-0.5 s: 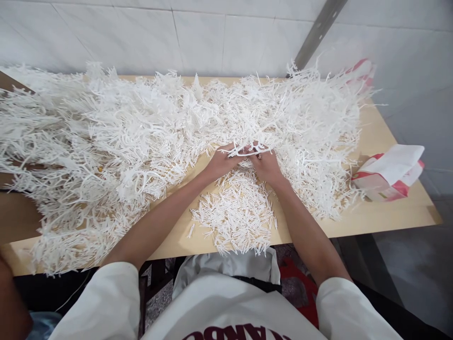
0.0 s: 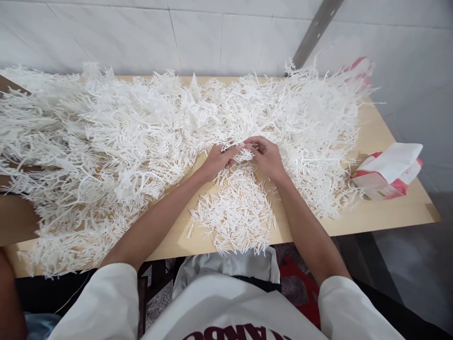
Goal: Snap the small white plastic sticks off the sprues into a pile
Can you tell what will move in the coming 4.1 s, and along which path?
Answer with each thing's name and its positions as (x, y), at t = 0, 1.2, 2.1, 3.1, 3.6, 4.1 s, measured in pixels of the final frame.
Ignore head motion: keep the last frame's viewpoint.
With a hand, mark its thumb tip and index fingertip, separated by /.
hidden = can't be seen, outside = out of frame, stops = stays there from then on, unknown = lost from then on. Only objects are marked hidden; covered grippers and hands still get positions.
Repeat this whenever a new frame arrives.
white plastic branched sprue: (241, 151) (241, 144) (247, 154) (247, 162) (249, 172) (242, 147)
right hand: (247, 144)/(246, 146) (257, 136)/(254, 134) (256, 140)/(250, 145) (247, 146)/(245, 154) (262, 132)/(255, 145) (251, 140)/(251, 137)

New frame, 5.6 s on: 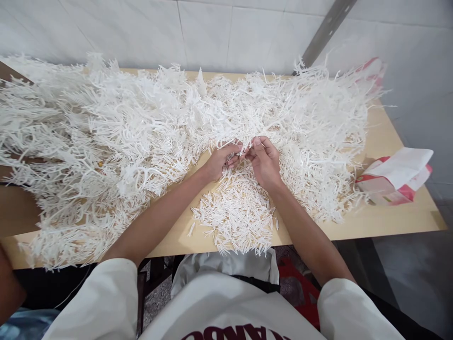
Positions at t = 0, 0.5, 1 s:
white plastic branched sprue: (245, 148) (247, 160) (235, 157)
left hand: (243, 147)/(244, 155) (245, 159)/(243, 163) (240, 158)/(236, 163)
right hand: (256, 139)/(251, 146) (256, 150)/(255, 157) (272, 139)/(270, 157)

